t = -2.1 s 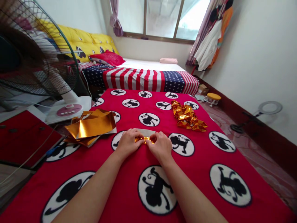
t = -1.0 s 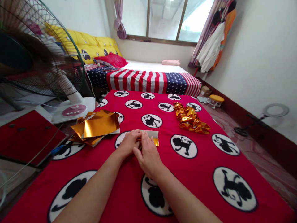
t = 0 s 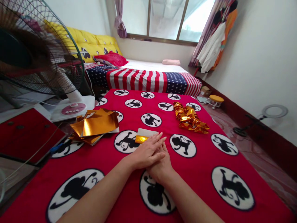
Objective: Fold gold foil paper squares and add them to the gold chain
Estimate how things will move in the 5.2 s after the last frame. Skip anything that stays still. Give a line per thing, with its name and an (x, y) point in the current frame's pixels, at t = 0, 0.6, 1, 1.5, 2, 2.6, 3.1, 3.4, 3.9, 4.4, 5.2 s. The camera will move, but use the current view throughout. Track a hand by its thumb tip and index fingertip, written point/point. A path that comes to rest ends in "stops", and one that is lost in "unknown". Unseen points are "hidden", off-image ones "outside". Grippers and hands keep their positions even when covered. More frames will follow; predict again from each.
gold foil paper with white backing: (146, 137) (148, 138) (149, 137) (145, 138) (146, 137) (151, 134) stops
left hand: (166, 156)/(169, 138) (148, 142)/(149, 132) (144, 141)/(147, 131) (136, 135)/(136, 127) (143, 137)/(137, 134) (145, 135)/(142, 129) (144, 134)/(141, 128) (144, 134)/(139, 127) (146, 137)/(145, 132) (146, 136)/(144, 133) (146, 136)/(142, 133)
right hand: (144, 156)/(146, 139) (140, 156)/(151, 138) (131, 159)/(143, 137) (144, 153)/(149, 139) (150, 147)/(148, 139) (158, 135)/(157, 136) (159, 136)/(164, 134) (159, 136)/(159, 132) (158, 136)/(160, 136) (157, 137)/(159, 139) (157, 138)/(160, 141)

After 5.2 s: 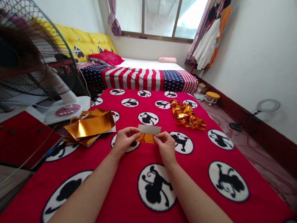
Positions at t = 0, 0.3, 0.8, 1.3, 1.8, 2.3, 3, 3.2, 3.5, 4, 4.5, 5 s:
gold foil paper with white backing: (148, 134) (147, 133) (147, 134) (145, 137) (144, 137) (144, 137) (143, 137) (144, 137) (145, 137) (142, 137) (145, 138) (146, 141)
left hand: (143, 134)/(139, 132) (141, 133)/(137, 130) (140, 132)/(136, 127) (139, 136)/(138, 132) (139, 135)/(139, 135) (139, 140)/(141, 136) (137, 141)/(142, 136) (135, 140)/(141, 137) (139, 139)/(141, 136) (138, 138)/(140, 136) (138, 139)/(140, 131) (137, 134)/(136, 133)
right hand: (154, 136)/(157, 139) (154, 136)/(159, 134) (154, 136)/(159, 132) (155, 141)/(155, 134) (152, 140)/(143, 137) (151, 142)/(142, 139) (146, 143)/(143, 138) (149, 144)/(144, 138) (155, 145)/(146, 139) (142, 144)/(141, 134) (143, 159)/(150, 141) (147, 158)/(145, 151)

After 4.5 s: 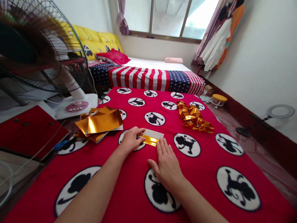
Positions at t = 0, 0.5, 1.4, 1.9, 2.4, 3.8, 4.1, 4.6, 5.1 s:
left hand: (144, 138)/(146, 130) (144, 134)/(143, 132) (146, 155)/(151, 153) (145, 152)/(149, 151) (149, 155)/(150, 154) (149, 149)/(147, 149) (149, 148)/(147, 148) stops
right hand: (149, 159)/(157, 142) (154, 158)/(151, 151) (158, 156)/(151, 154) (158, 156)/(152, 152) (156, 153)/(153, 153) (154, 153)/(156, 157) stops

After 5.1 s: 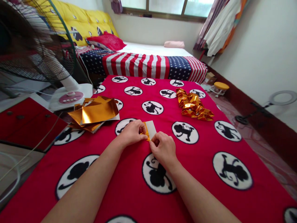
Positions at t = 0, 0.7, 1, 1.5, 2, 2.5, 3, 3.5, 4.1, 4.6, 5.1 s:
left hand: (147, 137)/(144, 135) (146, 137)/(144, 136) (146, 137)/(144, 136) (143, 136)/(143, 134) (143, 136)/(147, 136) (144, 137)/(147, 137) (141, 135)/(147, 136) (148, 135)/(144, 136) (145, 133)/(145, 133) (147, 135)/(147, 135) (151, 136)/(150, 135)
right hand: (152, 141)/(154, 143) (148, 137)/(151, 142) (148, 138)/(149, 136) (147, 135)/(149, 136) (151, 136)/(151, 135) (152, 140)/(152, 136) (151, 141)/(149, 138) (152, 141)/(152, 138) (152, 140)/(153, 138) (160, 130)/(159, 128) (161, 133)/(156, 130)

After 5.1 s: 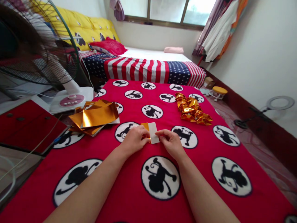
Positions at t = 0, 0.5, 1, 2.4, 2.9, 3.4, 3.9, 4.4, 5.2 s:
right hand: (161, 137)/(155, 134) (155, 139)/(153, 140) (154, 137)/(151, 137) (153, 135)/(154, 133) (153, 135)/(154, 133) (153, 134)/(154, 133) (156, 131)/(155, 132) (157, 136)/(154, 136) (160, 130)/(159, 127)

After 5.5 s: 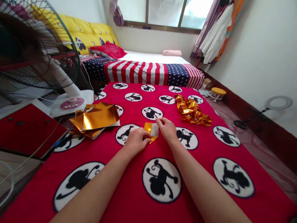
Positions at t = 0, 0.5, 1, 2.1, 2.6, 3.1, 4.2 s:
gold foil paper with white backing: (151, 131) (152, 133) (154, 141) (148, 142) (150, 143) (151, 139) (150, 138)
left hand: (150, 139)/(151, 139) (148, 139)/(150, 139) (145, 134)/(144, 132) (148, 130)/(149, 130) (152, 143)/(154, 142) (154, 148)/(158, 137) (146, 145)/(151, 143)
right hand: (156, 118)/(156, 122) (150, 125)/(151, 124) (163, 141)/(163, 138) (156, 136)/(157, 137) (157, 140)/(154, 139) (159, 140)/(153, 136) (156, 147)/(152, 142)

